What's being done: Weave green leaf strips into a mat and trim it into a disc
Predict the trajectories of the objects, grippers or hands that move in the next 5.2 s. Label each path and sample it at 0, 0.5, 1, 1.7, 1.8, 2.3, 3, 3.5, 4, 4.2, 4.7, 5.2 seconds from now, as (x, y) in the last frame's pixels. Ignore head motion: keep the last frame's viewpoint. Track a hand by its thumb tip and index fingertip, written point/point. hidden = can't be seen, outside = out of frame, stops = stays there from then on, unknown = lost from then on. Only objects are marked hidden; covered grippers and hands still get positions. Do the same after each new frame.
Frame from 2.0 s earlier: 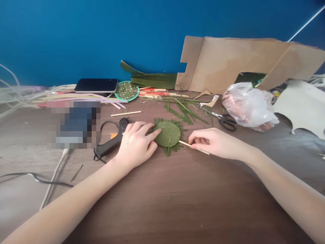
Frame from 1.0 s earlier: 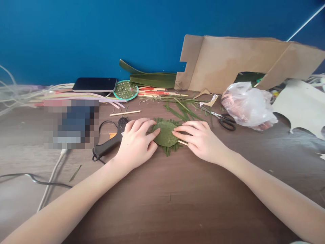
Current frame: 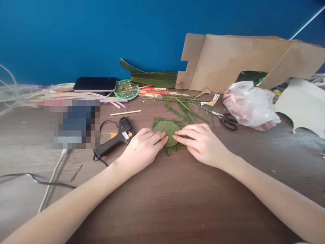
left hand: (159, 142)/(168, 140) (161, 146)/(168, 140) (164, 150)/(169, 138) (163, 150)/(170, 139) (163, 150)/(170, 139) (163, 149)/(171, 138) (163, 149)/(171, 138) (162, 149)/(170, 139) (163, 139)/(168, 128) (168, 139)/(170, 126) stops

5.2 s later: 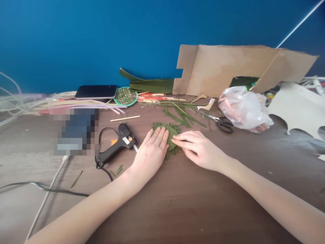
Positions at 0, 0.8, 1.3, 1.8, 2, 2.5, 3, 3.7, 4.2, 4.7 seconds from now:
right hand: (185, 146)/(172, 144) (186, 146)/(174, 147) (186, 147)/(173, 146) (179, 147)/(171, 138) (180, 145)/(171, 135) (191, 141)/(181, 144) (192, 143)/(181, 145) stops

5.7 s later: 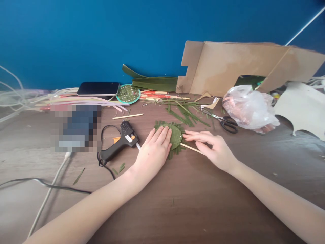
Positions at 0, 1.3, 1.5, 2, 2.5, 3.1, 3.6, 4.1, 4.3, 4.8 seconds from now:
right hand: (197, 142)/(187, 142) (195, 144)/(181, 145) (196, 144)/(181, 146) (195, 145)/(181, 146) (195, 146)/(181, 146) (196, 145)/(182, 145) (196, 142)/(182, 141) stops

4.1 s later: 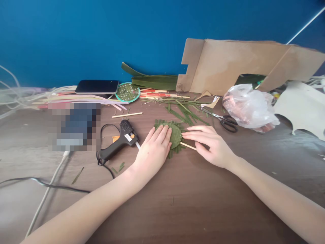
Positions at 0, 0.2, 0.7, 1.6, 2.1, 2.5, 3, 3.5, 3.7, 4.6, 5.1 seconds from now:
right hand: (196, 140)/(183, 139) (196, 140)/(183, 139) (197, 140)/(184, 140) (196, 143)/(181, 142) (196, 143)/(181, 142) (195, 144)/(180, 143) (196, 143)/(181, 142) (195, 145)/(180, 143) (195, 145)/(180, 144) (185, 145)/(174, 139) (185, 146)/(173, 140)

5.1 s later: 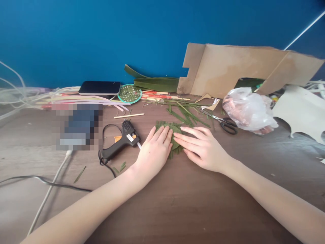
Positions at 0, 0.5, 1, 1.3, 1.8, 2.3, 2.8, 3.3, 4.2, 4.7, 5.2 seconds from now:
woven green leaf disc with stick handle: (171, 138) (171, 137) (171, 137) (171, 137) (171, 138) (173, 127) (180, 111) (171, 118) (158, 120) (167, 118) (168, 118)
left hand: (171, 142)/(172, 131) (171, 143)/(173, 130) (170, 142)/(172, 130) (170, 142)/(172, 130) (170, 143)/(171, 129) (159, 136)/(158, 113) (159, 132)/(157, 130) (189, 146)/(192, 142) (183, 141)/(183, 145) (185, 144)/(183, 144) (183, 145)/(183, 148)
right hand: (186, 147)/(174, 141) (187, 147)/(174, 143) (185, 147)/(172, 138) (185, 148)/(173, 138) (187, 147)/(177, 137) (196, 135)/(199, 139) (201, 127)/(204, 134) (193, 134)/(196, 145) (222, 121)/(221, 122) (227, 124)/(224, 119) unknown

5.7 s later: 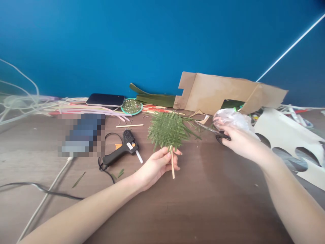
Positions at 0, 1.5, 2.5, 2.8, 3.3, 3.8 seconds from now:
woven green leaf disc with stick handle: (168, 130) (173, 129) (178, 132) (178, 131) (170, 128) (172, 126)
black-handled scissors: (217, 134) (196, 139) (197, 138) (200, 142) (195, 138) (195, 139)
left hand: (175, 153)/(180, 154) (174, 151)/(177, 154) (175, 153)/(174, 157) (175, 153)/(172, 157) (175, 151)/(172, 153) (173, 148)/(169, 148)
right hand: (222, 137)/(216, 129) (201, 149)/(189, 142) (199, 142)/(189, 138) (199, 140)/(189, 137) (196, 141)/(187, 139) (196, 144)/(188, 141)

